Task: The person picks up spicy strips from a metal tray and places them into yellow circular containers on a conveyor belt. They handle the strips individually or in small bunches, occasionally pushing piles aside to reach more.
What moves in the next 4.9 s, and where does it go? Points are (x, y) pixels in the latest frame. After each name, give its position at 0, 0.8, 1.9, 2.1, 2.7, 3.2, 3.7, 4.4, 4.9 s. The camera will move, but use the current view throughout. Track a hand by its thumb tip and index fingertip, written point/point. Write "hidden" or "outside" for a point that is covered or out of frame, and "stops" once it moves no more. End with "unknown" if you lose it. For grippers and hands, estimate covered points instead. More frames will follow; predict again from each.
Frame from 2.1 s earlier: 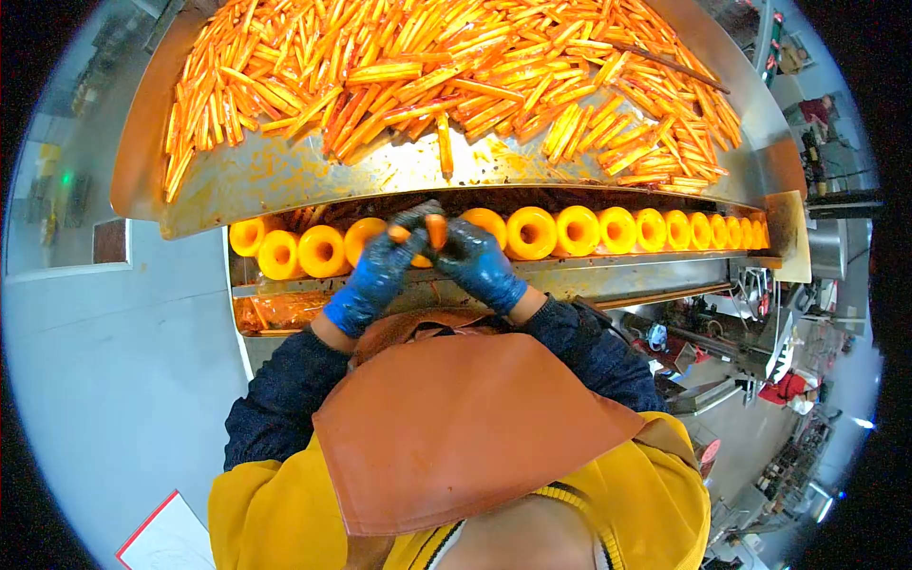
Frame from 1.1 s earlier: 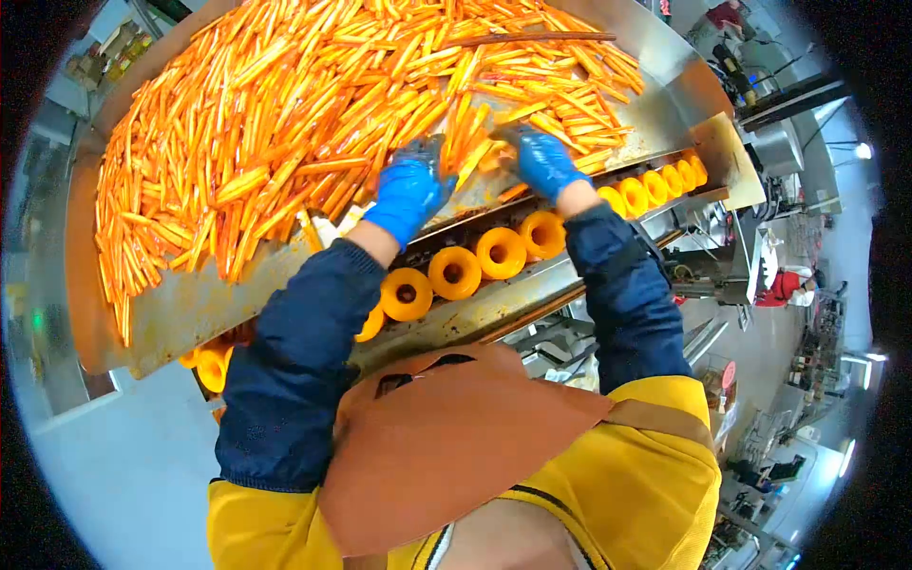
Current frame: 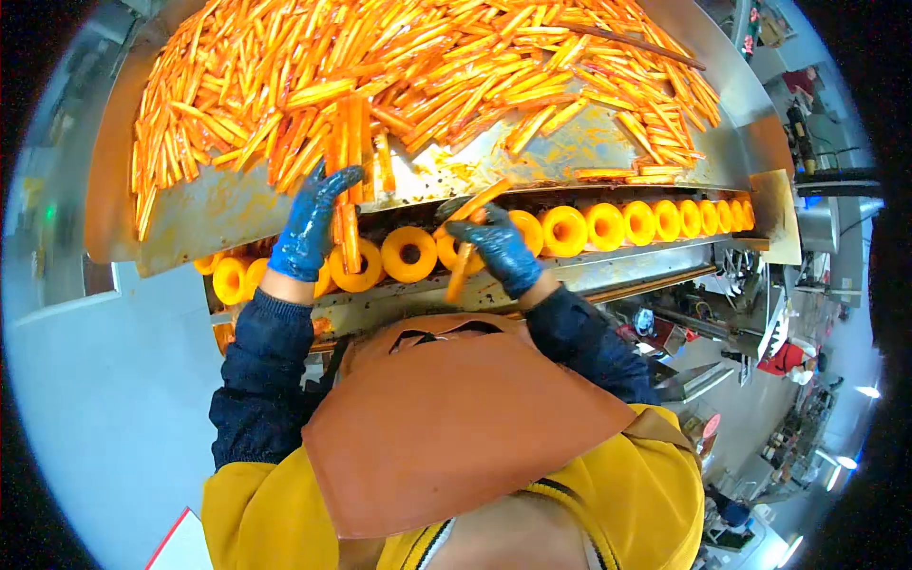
bunch of spicy strips: (346, 178) (323, 288) (288, 248) (329, 252) (300, 264) (279, 272) hidden hidden hidden
small bunch of spicy strips: hidden hidden (426, 247) (412, 253) (389, 269) hidden hidden hidden hidden
bunch of spicy strips: hidden hidden hidden hidden hidden hidden hidden (435, 71) (258, 128)
bunch of spicy strips: hidden hidden hidden hidden hidden hidden (498, 117) (477, 114) (521, 135)
left hand: (353, 170)/(359, 160) (332, 291)/(344, 270) (307, 242)/(303, 223) (339, 259)/(340, 239) (310, 268)/(297, 248) (294, 278)/(287, 264) (391, 157)/(386, 132) (424, 99)/(408, 70) (268, 112)/(276, 94)
right hand: (451, 229)/(446, 217) (333, 260)/(337, 256) (408, 244)/(407, 228) (397, 245)/(395, 230) (371, 262)/(369, 249) (544, 170)/(545, 153) (524, 111)/(512, 84) (497, 128)/(501, 100) (510, 122)/(523, 110)

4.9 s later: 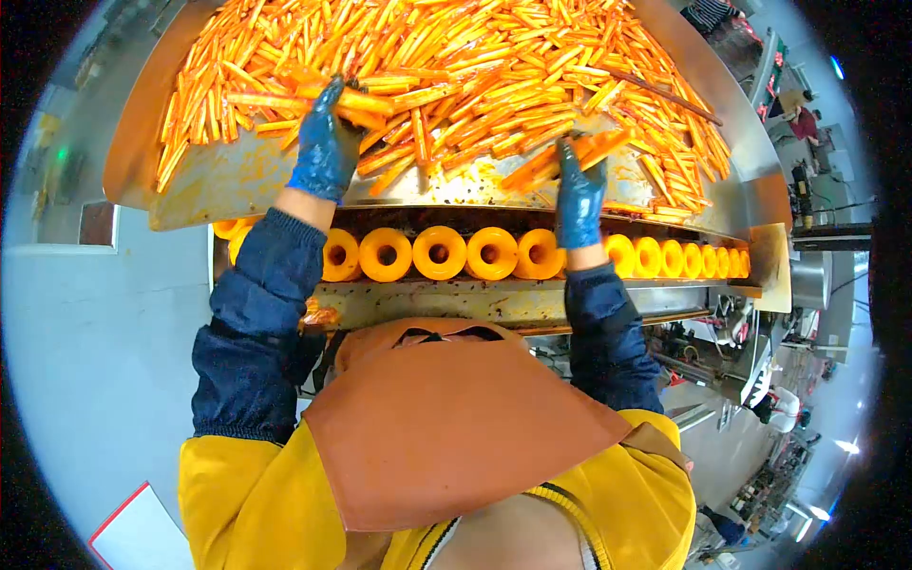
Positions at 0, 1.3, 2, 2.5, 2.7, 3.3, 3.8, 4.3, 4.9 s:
bunch of spicy strips: (325, 100) (254, 255) (266, 257) (318, 274) (291, 283) (297, 304) (300, 249) (284, 243) (213, 244)
bunch of spicy strips: (567, 158) (482, 235) hidden hidden hidden hidden hidden hidden hidden
small bunch of spicy strips: hidden hidden hidden hidden hidden (366, 235) (410, 264) (359, 260) hidden
left hand: (340, 87)/(350, 73) (270, 247)/(273, 232) (288, 258)/(298, 250) (331, 297)/(333, 274) (293, 276)/(309, 268) (306, 289)/(320, 287) (321, 251)/(324, 231) (307, 249)/(307, 243) (226, 236)/(224, 224)
right hand: (561, 145)/(572, 137) (454, 234)/(449, 214) (378, 276)/(401, 251) (337, 207)/(337, 199) (358, 252)/(362, 233) (368, 201)/(368, 195) (387, 230)/(401, 217) (357, 210)/(358, 204) (372, 250)/(372, 233)

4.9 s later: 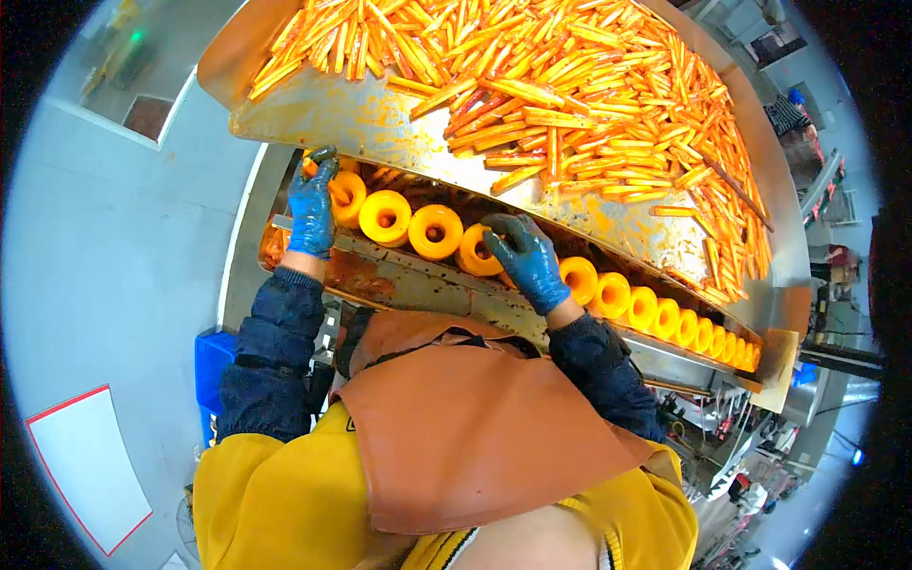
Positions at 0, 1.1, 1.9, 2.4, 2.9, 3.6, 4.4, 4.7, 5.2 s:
bunch of spicy strips: hidden (551, 128) (392, 147) (321, 219) (314, 236) (377, 259) (339, 201) (368, 193) (372, 197)
bunch of spicy strips: hidden (610, 203) (662, 231) (474, 218) (469, 229) hidden hidden hidden hidden
orange spicy strip: hidden hidden hidden hidden hidden hidden (392, 236) (400, 253) (442, 264)
left hand: (332, 167)/(332, 154) (542, 156)/(541, 136) (395, 175)/(412, 151) (332, 215)/(334, 199) (319, 234)/(329, 221) (384, 263)/(394, 256) (360, 213)/(363, 194) (383, 213)/(389, 205) (384, 192)/(383, 175)
right hand: (490, 238)/(493, 223) (626, 217)/(625, 203) (667, 213)/(657, 207) (459, 215)/(460, 207) (454, 205)/(453, 203) (368, 233)/(367, 233) (435, 230)/(442, 209) (403, 246)/(411, 212) (457, 267)/(457, 242)

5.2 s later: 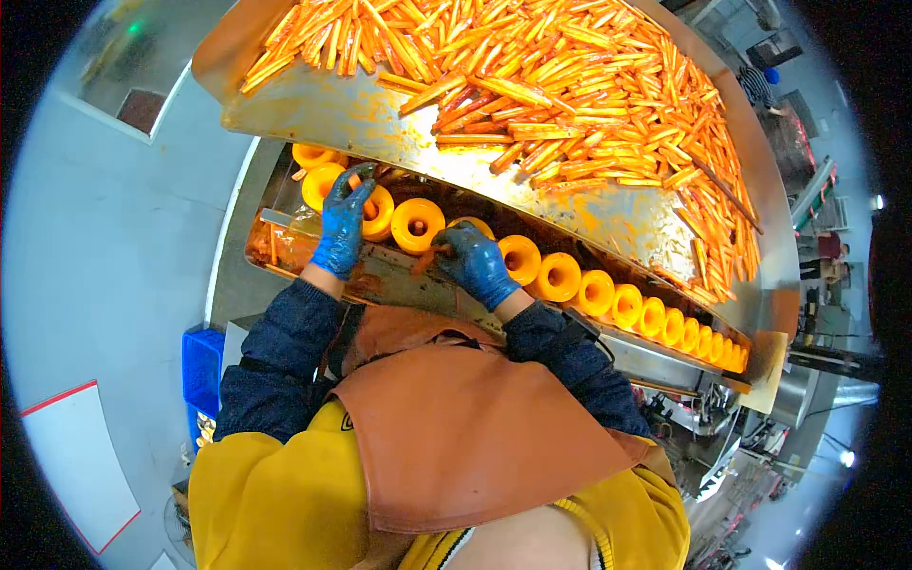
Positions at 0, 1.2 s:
left hand: (371, 186)/(370, 169) (453, 134)/(457, 117)
right hand: (442, 262)/(443, 238) (597, 216)/(597, 193)

